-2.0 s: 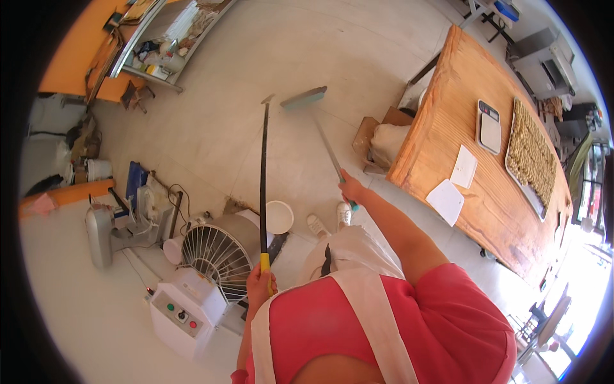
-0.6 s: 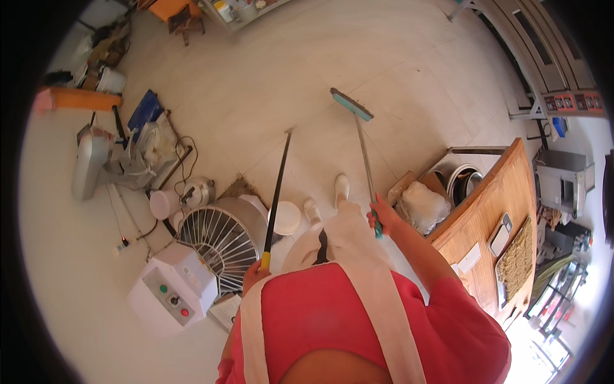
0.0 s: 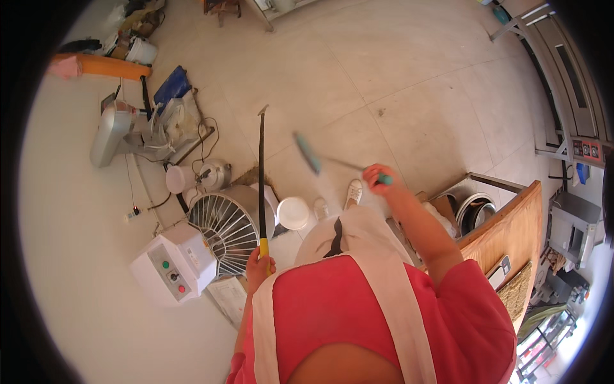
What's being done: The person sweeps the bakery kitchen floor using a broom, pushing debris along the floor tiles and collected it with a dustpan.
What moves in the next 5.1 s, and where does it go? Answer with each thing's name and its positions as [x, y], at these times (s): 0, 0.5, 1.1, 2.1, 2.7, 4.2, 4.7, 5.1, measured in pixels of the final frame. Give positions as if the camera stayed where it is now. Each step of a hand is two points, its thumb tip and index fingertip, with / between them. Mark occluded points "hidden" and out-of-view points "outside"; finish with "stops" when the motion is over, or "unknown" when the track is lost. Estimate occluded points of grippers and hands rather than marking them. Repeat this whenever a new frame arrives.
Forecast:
teal broom with metal handle: [342, 163] [348, 136] [306, 114] [329, 49] [279, 6] [344, 65] [350, 109] [404, 63]
long black scraper with yellow grip: [262, 184] [250, 185] [219, 135] [235, 74] [234, 53] [298, 18] [304, 22] [308, 22]
left hand: [268, 255]/[265, 244] [273, 260]/[268, 250] [224, 198]/[224, 191] [220, 121]/[225, 121] [208, 90]/[212, 92] [248, 17]/[250, 23] [252, 19]/[254, 24] [253, 22]/[255, 27]
right hand: [372, 169]/[375, 170] [364, 181]/[369, 171] [345, 122]/[346, 126] [360, 58]/[360, 59] [288, 12]/[290, 14] [294, 83]/[312, 91] [337, 88]/[337, 97] [381, 71]/[382, 71]

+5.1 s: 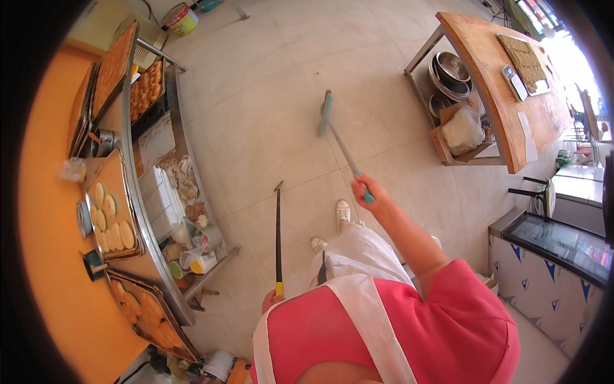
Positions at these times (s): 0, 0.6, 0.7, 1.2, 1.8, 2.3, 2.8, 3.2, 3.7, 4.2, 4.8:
teal broom with metal handle: [343, 149] [368, 196] [349, 169] [356, 199] [296, 130] [309, 112] [400, 109] [367, 73] [339, 64] [316, 93] [281, 68]
long black scraper with yellow grip: [278, 238] [275, 244] [276, 242] [268, 224] [233, 194] [228, 161] [240, 107] [244, 94] [233, 84] [212, 94] [204, 101]
left hand: [282, 297]/[282, 292] [286, 302]/[282, 294] [289, 300]/[284, 293] [283, 289]/[284, 283] [237, 255]/[239, 249] [217, 217]/[222, 214] [221, 149]/[228, 151] [221, 137]/[227, 139] [215, 117]/[221, 119] [196, 134]/[202, 133] [192, 137]/[197, 135]
right hand: [356, 178]/[354, 176] [406, 243]/[400, 226] [381, 208]/[373, 190] [405, 240]/[398, 224] [332, 174]/[331, 160] [333, 160]/[333, 146] [393, 129]/[393, 129] [338, 87]/[353, 85] [353, 107]/[366, 100] [295, 99]/[306, 103] [290, 89]/[293, 90]

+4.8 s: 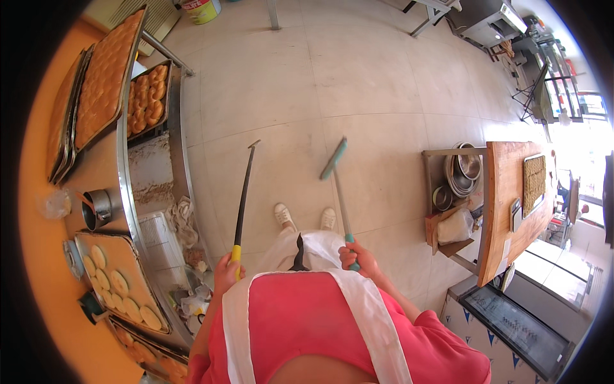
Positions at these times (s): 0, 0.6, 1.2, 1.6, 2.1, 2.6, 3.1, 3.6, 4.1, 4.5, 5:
teal broom with metal handle: [342, 202] [324, 171] [306, 196] [308, 195] [250, 173] [194, 220] [215, 99] [187, 114] [223, 55] [185, 94] [237, 85]
long black scraper with yellow grip: [242, 206] [234, 209] [237, 224] [221, 231] [223, 257] hidden hidden hidden hidden hidden hidden
left hand: [236, 261]/[237, 251] [236, 265]/[235, 255] [248, 278]/[244, 268] [234, 284]/[231, 274] [234, 314]/[231, 305] unknown
right hand: [349, 240]/[352, 243] [347, 235]/[347, 223] [345, 242]/[345, 227] [345, 254]/[341, 228] [272, 212]/[279, 192] [198, 210]/[203, 209] [239, 97]/[239, 102] [195, 109]/[199, 107] [241, 59]/[239, 62] [195, 106]/[199, 105] [252, 102]/[258, 101]

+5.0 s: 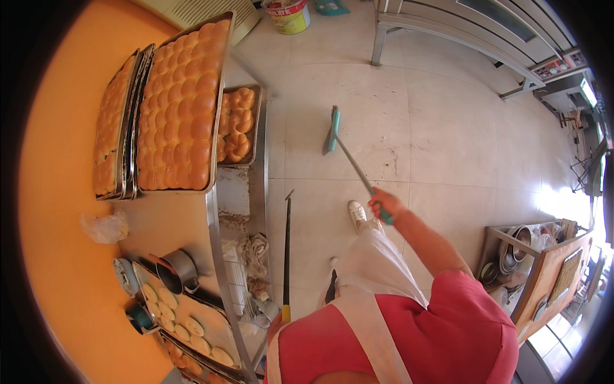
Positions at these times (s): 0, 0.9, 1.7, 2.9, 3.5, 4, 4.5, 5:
teal broom with metal handle: [355, 165] [380, 258] [379, 245] [418, 227] [460, 178] [444, 175] [403, 202] [422, 239]
long black scraper with yellow grip: hidden [287, 294] [292, 296] [308, 240] [328, 183] [324, 176] [303, 174] [301, 170]
right hand: [373, 198]/[374, 189] [394, 310]/[398, 294] [388, 287]/[389, 272] [418, 275]/[423, 263] [436, 194]/[444, 190] [436, 233]/[444, 221] [373, 217]/[385, 213] [396, 282]/[401, 275]

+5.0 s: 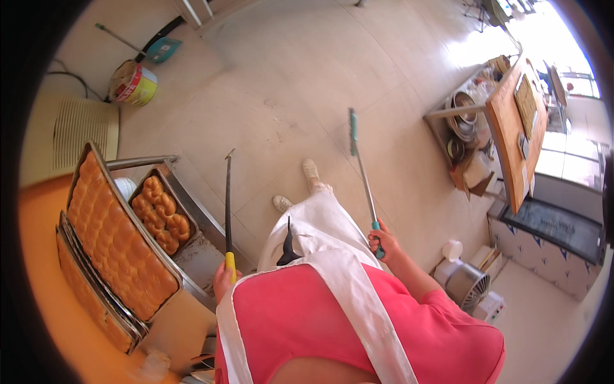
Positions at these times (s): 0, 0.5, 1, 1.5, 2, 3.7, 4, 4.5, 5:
teal broom with metal handle: [366, 180] [306, 181] [353, 180] [354, 174] [420, 227] [422, 246] [430, 248] [446, 220] [405, 211]
long black scraper with yellow grip: [228, 214] [227, 215] [236, 210] [273, 207] [334, 192] [430, 194] [420, 190] [404, 191] [378, 163]
left hand: [228, 267]/[231, 260] [224, 269]/[227, 260] [235, 279]/[227, 265] [250, 270]/[247, 255] [287, 237]/[290, 223] [403, 195]/[405, 187] [391, 195]/[393, 187] [368, 206]/[369, 195] [335, 210]/[333, 200]
right hand: [372, 231]/[373, 221] [286, 209]/[297, 195] [351, 215]/[361, 202] [371, 217]/[374, 206] [409, 251]/[412, 245] [408, 267]/[406, 266] [416, 268]/[417, 266] [431, 235]/[435, 230] [397, 259]/[399, 244]

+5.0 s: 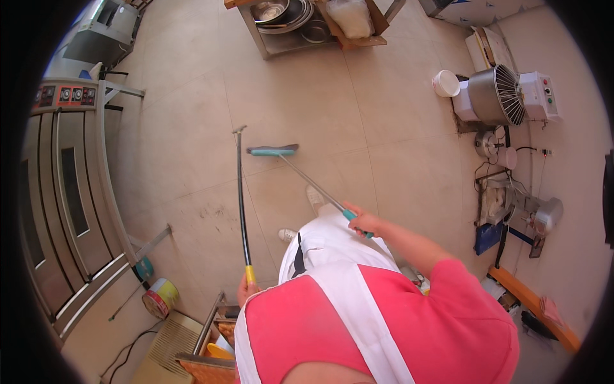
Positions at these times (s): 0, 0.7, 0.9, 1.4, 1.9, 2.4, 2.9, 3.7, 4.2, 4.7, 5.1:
teal broom with metal handle: [314, 184] [326, 216] [273, 229] [375, 213] [395, 219] [397, 205] [319, 196] [234, 247] [191, 237] [172, 216] [148, 218]
long black scraper with yellow grip: [242, 204] [231, 232] [226, 239] [263, 231] [304, 197] [293, 205] [257, 225] [208, 302] [206, 305] [198, 295] [204, 295]
left hand: [252, 282]/[249, 272] [249, 303]/[247, 293] [247, 310]/[244, 300] [249, 302]/[243, 289] [269, 249]/[271, 235] [261, 262]/[261, 248] [260, 300]/[259, 294] [245, 334]/[247, 330] [242, 334]/[245, 331] [230, 317]/[233, 312] [234, 314]/[238, 308]
right hand: [354, 230]/[349, 206] [342, 257]/[344, 234] [307, 262]/[306, 238] [377, 262]/[386, 243] [387, 256]/[397, 243] [395, 223]/[398, 223] [316, 234]/[327, 213] [246, 267]/[246, 263] [212, 246]/[210, 226] [190, 234]/[188, 226] [159, 217]/[158, 208]

